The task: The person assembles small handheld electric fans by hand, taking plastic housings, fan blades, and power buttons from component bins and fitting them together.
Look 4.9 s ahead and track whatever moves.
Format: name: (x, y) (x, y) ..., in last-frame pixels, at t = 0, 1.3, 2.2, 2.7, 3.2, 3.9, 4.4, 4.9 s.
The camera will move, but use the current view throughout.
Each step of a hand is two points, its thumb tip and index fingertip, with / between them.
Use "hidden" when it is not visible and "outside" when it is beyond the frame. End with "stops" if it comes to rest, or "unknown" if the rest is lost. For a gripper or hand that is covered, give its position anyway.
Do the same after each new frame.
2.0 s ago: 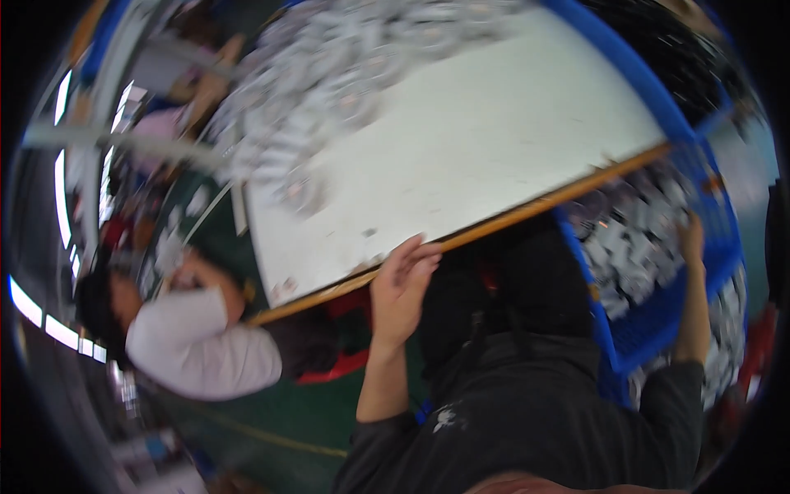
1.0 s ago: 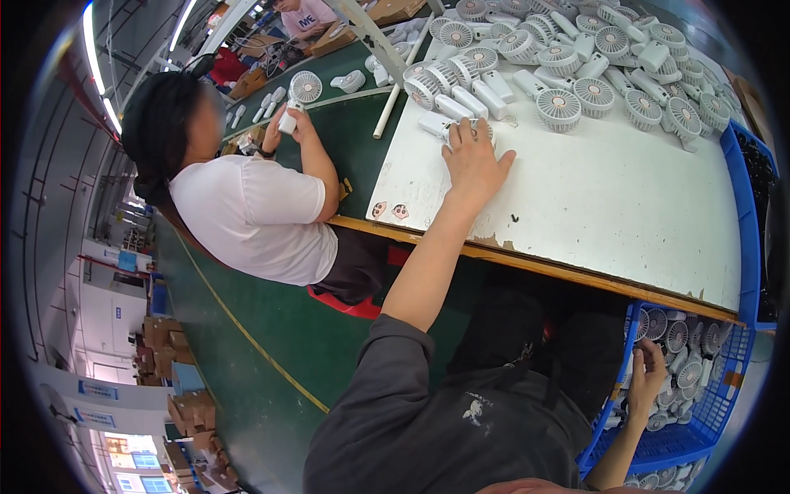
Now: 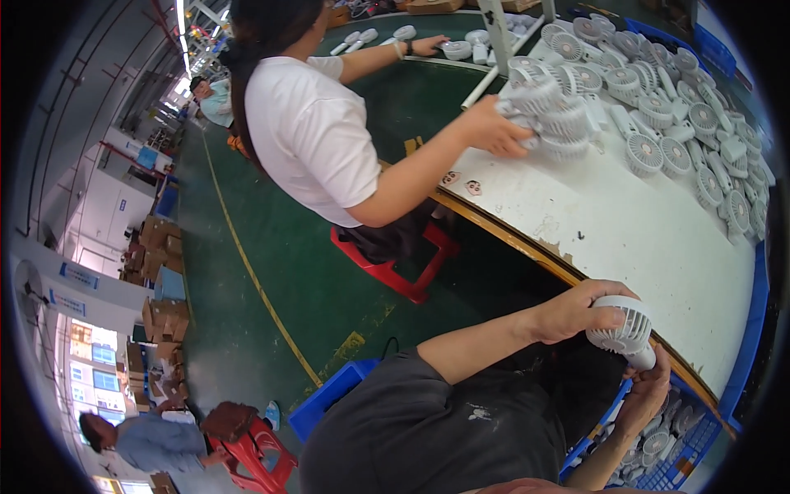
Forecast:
white handheld fan: (625, 331) (603, 330) (601, 334) (605, 355) (598, 309) (598, 301) (595, 288) (608, 287)
left hand: (621, 321)/(638, 308) (613, 305)/(618, 283) (609, 317)/(613, 287) (613, 322)/(624, 317) (592, 373)/(614, 356) (600, 360)/(609, 346) (601, 345)/(607, 331) (618, 347)/(624, 333)
right hand: (668, 377)/(661, 345) (581, 381)/(588, 365) (580, 377)/(583, 366) (573, 387)/(593, 367) (710, 355)/(717, 343) (757, 328)/(761, 327) unknown

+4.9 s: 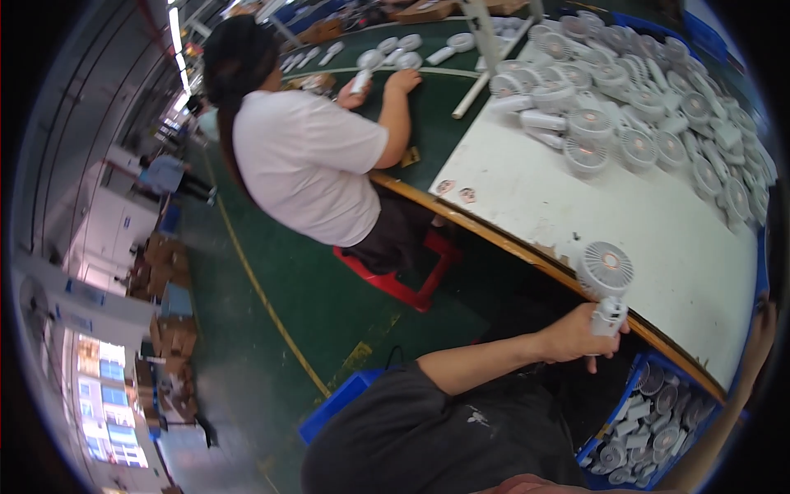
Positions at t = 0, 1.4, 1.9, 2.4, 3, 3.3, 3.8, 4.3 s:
white handheld fan: (606, 285) (600, 320) (598, 315) (598, 310) (599, 312) (594, 315) (623, 352) (657, 349)
small black plastic cover: hidden (617, 339) (599, 324) (593, 326) (591, 337) (590, 340) (599, 373) (642, 353)
left hand: (618, 345)/(624, 330) (605, 374)/(609, 364) (598, 317)/(608, 357) (590, 320)/(606, 353) (586, 318)/(611, 332) (581, 324)/(607, 335) (606, 391)/(626, 300) (600, 358)/(606, 356)
right hand: (754, 321)/(758, 303) (618, 357)/(626, 341) (613, 342)/(617, 318) (602, 345)/(611, 316) (587, 352)/(607, 319) (582, 356)/(611, 321) (565, 386)/(589, 347) (656, 368)/(637, 321)

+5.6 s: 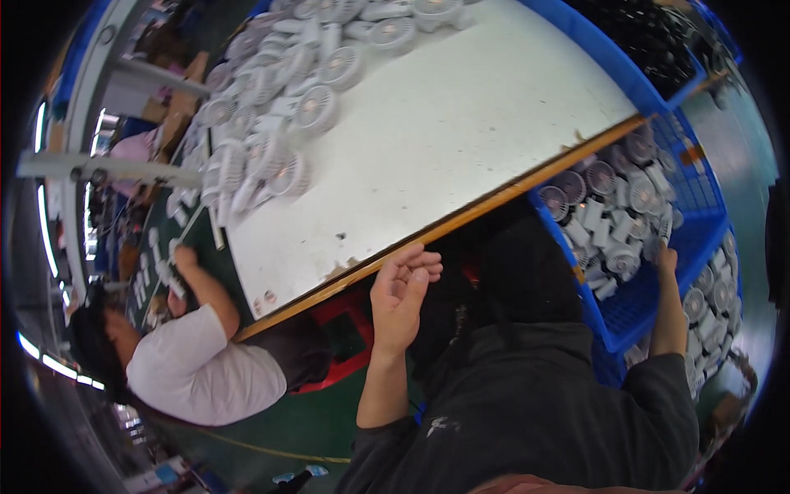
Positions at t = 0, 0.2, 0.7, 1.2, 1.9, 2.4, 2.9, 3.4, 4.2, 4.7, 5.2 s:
white handheld fan: (662, 230) (643, 222) hidden hidden hidden hidden hidden hidden hidden hidden hidden
white handheld fan: (262, 164) (262, 164) (262, 164) (261, 153) (341, 237) (437, 255) (447, 265) (408, 245) (397, 234) (397, 236) (388, 242)
small black plastic cover: hidden hidden hidden hidden hidden hidden hidden hidden hidden (581, 5) (460, 245)
left hand: (423, 271)/(419, 245) (320, 220)/(294, 205) (293, 156)/(247, 151) (291, 152)/(255, 151) (312, 272)/(316, 202) (400, 280)/(393, 215) (394, 239)/(456, 221) (464, 299)/(459, 275) (452, 276)/(445, 255) (452, 267)/(450, 237) (448, 255)/(438, 231)
right hand: (658, 240)/(658, 251) (634, 234)/(635, 234) (591, 225)/(590, 218) (566, 233)/(563, 223) (492, 266)/(489, 209) (475, 299)/(461, 269) (465, 326)/(472, 291) (585, 30)/(582, 26) (578, 31)/(573, 26) (575, 14)/outside (470, 255)/(451, 227)

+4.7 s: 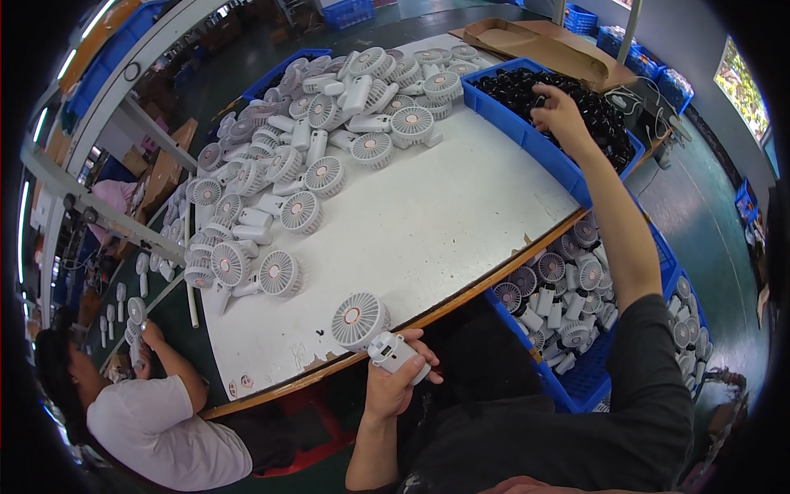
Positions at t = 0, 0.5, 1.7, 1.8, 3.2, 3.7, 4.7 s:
white handheld fan: (373, 333) (364, 338) (392, 339) (387, 341) (483, 315) (480, 317) (551, 296)
small black plastic cover: (539, 104) (426, 341) (411, 352) (414, 351) (471, 330) (468, 332) (541, 311)
left hand: (420, 359)/(418, 334) (417, 350)/(408, 329) (399, 350)/(425, 329) (405, 352)/(425, 331) (448, 355)/(454, 333) (446, 355)/(457, 337) (329, 335)/(306, 315)
right hand: (534, 114)/(532, 90) (435, 349)/(417, 327) (420, 377)/(400, 339) (420, 377)/(401, 337) (477, 343)/(444, 322) (472, 347)/(443, 323) (543, 312)/(528, 300)

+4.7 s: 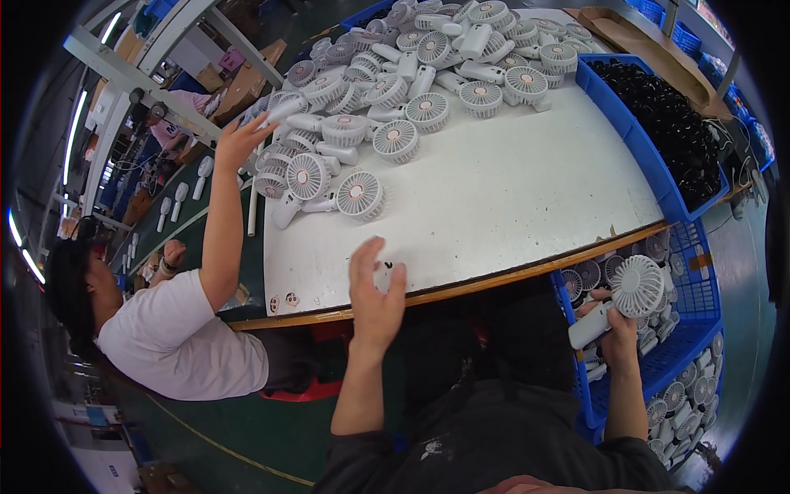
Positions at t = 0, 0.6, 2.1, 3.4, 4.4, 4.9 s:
white handheld fan: (623, 298) (662, 326) hidden hidden hidden hidden
white handheld fan: (300, 185) (300, 185) (462, 313) (446, 282) (428, 279) (454, 287)
small black plastic cover: hidden hidden hidden hidden (503, 288) (474, 293)
left hand: (402, 269)/(383, 242) (376, 218)/(344, 188) (438, 292)/(466, 265) (499, 328)/(499, 309) (492, 299)/(481, 275) (495, 323)/(504, 309)
right hand: (612, 311)/(599, 294) (655, 324)/(647, 323) (506, 358)/(508, 325) (672, 129)/(666, 122) (517, 289)/(511, 272) (496, 302)/(483, 279)

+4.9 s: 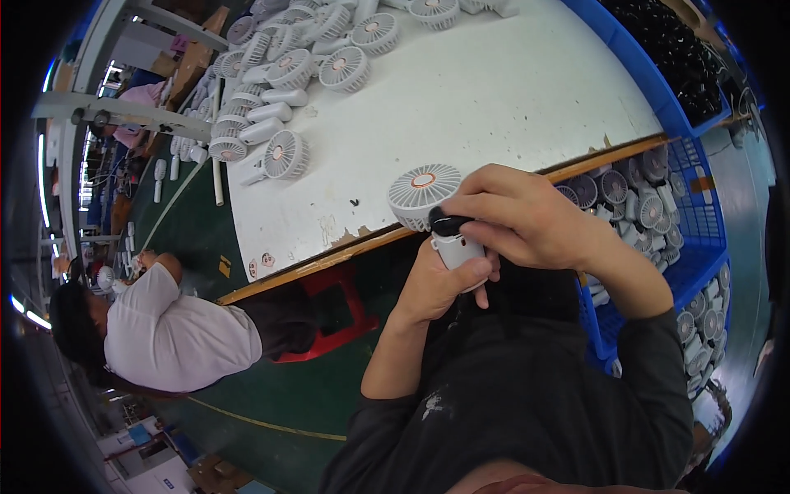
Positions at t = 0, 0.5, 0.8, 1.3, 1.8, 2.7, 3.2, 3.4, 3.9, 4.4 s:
white handheld fan: (437, 216) (441, 212) (428, 221) (574, 202) (659, 207) hidden hidden hidden hidden hidden
white handheld fan: (278, 159) (278, 159) (278, 159) (278, 159) (278, 159) (304, 179) (452, 228) (477, 237) (431, 216) (424, 219)
small black plastic cover: (448, 222) (447, 234) (472, 232) (559, 219) hidden hidden hidden hidden hidden hidden
left hand: (478, 256)/(490, 237) (421, 218)/(466, 190) (488, 259)/(488, 209) (517, 259)/(522, 239) (448, 244)/(444, 213) (286, 186)/(287, 149) (414, 210)/(433, 184) (428, 219)/(497, 200) (479, 282)/(479, 251) (491, 265)/(487, 247)
right hand: (477, 231)/(456, 204) (462, 259)/(446, 213) (473, 264)/(470, 200) (585, 227)/(524, 197) (665, 208)/(640, 204) (561, 241)/(578, 200) (488, 285)/(486, 248) (487, 300)/(482, 262) (661, 54)/(655, 43) (671, 38)/(665, 31)

